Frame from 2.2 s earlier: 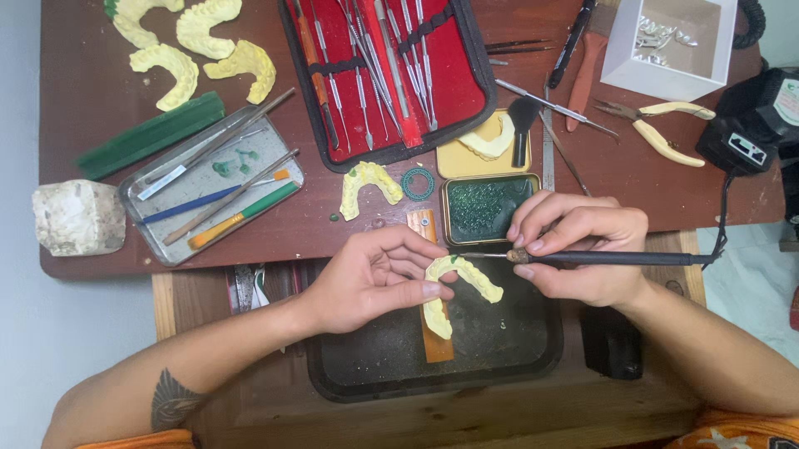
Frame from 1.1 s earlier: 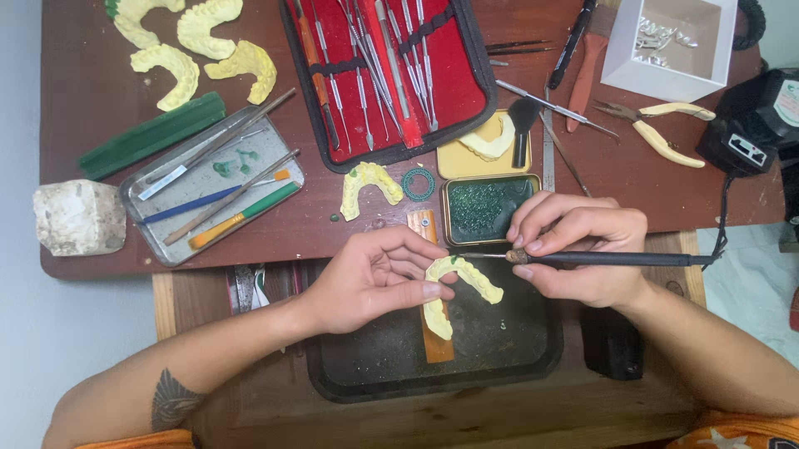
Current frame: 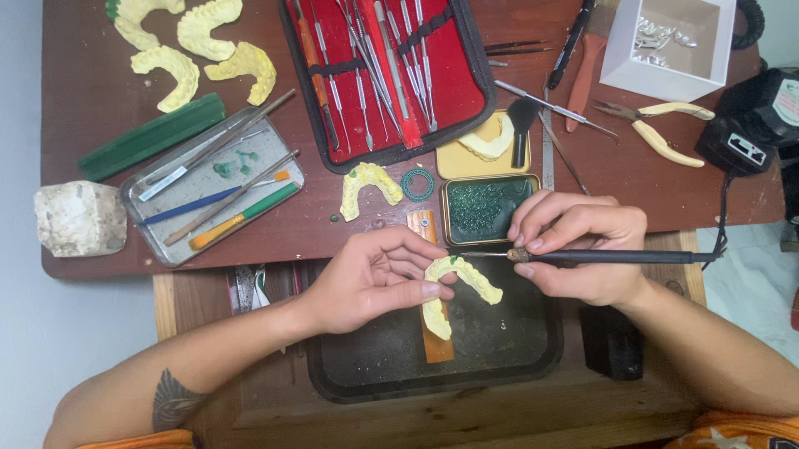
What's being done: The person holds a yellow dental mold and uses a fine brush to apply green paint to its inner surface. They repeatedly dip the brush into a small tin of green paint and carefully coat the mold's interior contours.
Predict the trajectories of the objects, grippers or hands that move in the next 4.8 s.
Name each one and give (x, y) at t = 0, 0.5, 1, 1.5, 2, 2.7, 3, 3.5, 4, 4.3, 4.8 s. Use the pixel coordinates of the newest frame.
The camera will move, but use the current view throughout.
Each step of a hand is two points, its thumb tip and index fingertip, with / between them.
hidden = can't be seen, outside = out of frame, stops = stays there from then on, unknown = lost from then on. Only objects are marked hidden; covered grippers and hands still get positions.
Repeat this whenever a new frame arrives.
yellow dental mold: (449, 264) (451, 265) (450, 271) (448, 281) (445, 274) (445, 274) (445, 277) (421, 252) (416, 252) (413, 274) (418, 254)
black corded wax pen: (584, 256) (593, 250) (592, 252) (607, 213) (608, 214) (605, 214) (604, 214) (609, 222) (583, 235) stops
left hand: (437, 295)/(449, 259) (433, 294)/(450, 258) (430, 295)/(450, 263) (439, 319)/(433, 293) (436, 310)/(431, 295) (436, 304)/(427, 304) (434, 304)/(423, 304) (428, 288)/(404, 215) (432, 299)/(409, 202) (432, 323)/(411, 228) (430, 308)/(403, 210)
right hand: (510, 269)/(532, 255) (520, 266)/(541, 248) (521, 272)/(541, 252) (568, 230)/(571, 206) (568, 233)/(571, 207) (563, 232)/(568, 208) (565, 232)/(568, 208) (540, 226)/(562, 211) (507, 225)/(523, 220) stops

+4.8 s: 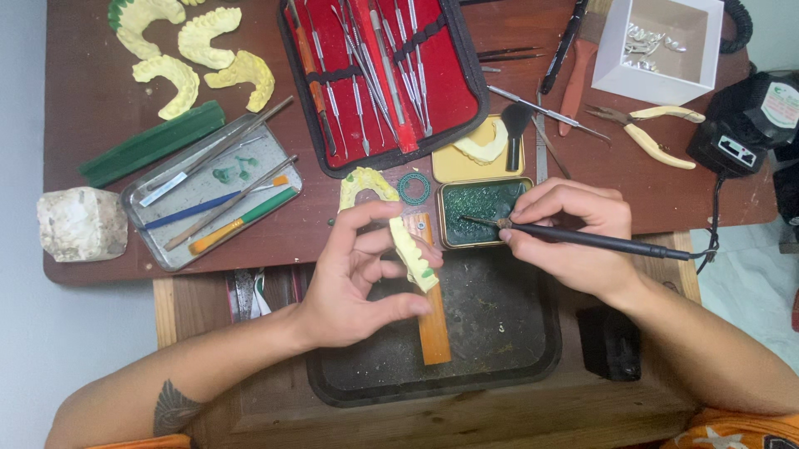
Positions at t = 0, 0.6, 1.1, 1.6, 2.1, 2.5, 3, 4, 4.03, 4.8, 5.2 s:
yellow dental mold: (413, 256) (406, 269) (404, 268) (407, 273) (411, 272) (416, 269) stops
left hand: (426, 309)/(398, 213) (421, 291)/(388, 235) (423, 286)/(392, 247) (426, 289)/(392, 253) (431, 286)/(402, 259) (430, 288)/(406, 252) (431, 288)/(407, 247) stops

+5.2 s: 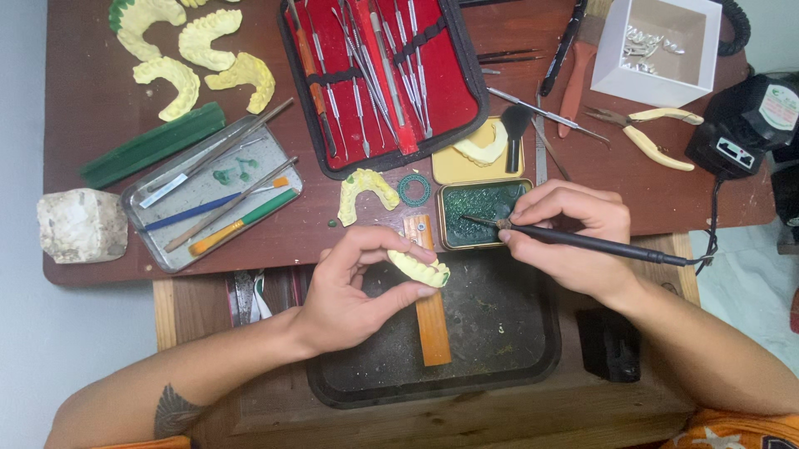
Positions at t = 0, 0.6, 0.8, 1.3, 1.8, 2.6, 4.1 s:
black corded wax pen: (574, 238) (574, 239) (574, 239) (573, 239) (575, 240) (576, 269) (567, 275)
right hand: (506, 226)/(515, 224) (509, 225)/(514, 223) (507, 226)/(514, 224) (507, 225)/(513, 223) (506, 227)/(513, 225) (513, 285)/(532, 268) (505, 291)/(526, 277)

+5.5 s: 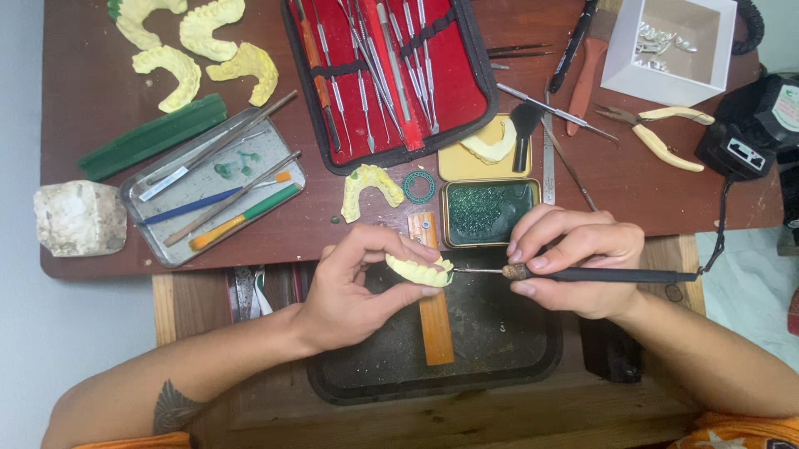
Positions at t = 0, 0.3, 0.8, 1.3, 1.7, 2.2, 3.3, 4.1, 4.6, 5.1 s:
black corded wax pen: (576, 274) (576, 272) (576, 272) (577, 272) (579, 270) (574, 276) (575, 274) (578, 270) (601, 245) (602, 241)
left hand: (435, 289)/(411, 258) (436, 290)/(412, 259) (436, 289)/(412, 258) (435, 288)/(411, 258) (436, 288)/(412, 260) (435, 287)/(408, 256) (436, 287)/(409, 256) (435, 287)/(408, 256) (427, 295)/(409, 229) (422, 299)/(416, 223)
right hand: (510, 289)/(533, 276) (512, 287)/(534, 273) (514, 286)/(534, 272) (512, 289)/(533, 275) (516, 286)/(536, 272) (511, 293)/(534, 280) (511, 289)/(535, 276) (513, 287)/(537, 273) (547, 257)/(569, 238) (549, 255)/(571, 233)

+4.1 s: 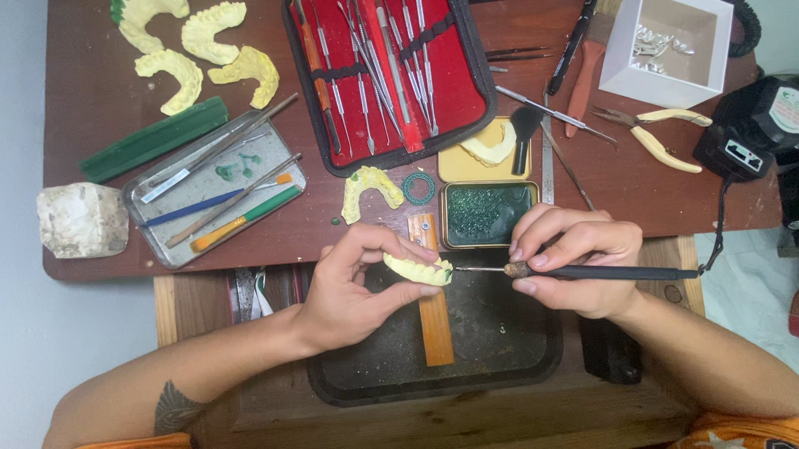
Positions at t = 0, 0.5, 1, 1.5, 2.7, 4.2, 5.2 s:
yellow dental mold: (418, 272) (417, 263) (420, 267) (416, 254) stops
black corded wax pen: (577, 271) (600, 246) (600, 242) (586, 250) (577, 250) stops
left hand: (435, 288)/(408, 257) (427, 295)/(409, 230) (422, 300)/(415, 225) (426, 282)/(400, 234) (428, 286)/(400, 238) stops
right hand: (512, 287)/(536, 274) (546, 258)/(568, 238) (548, 256)/(569, 234) (507, 238)/(526, 236) (500, 234)/(521, 238) stops

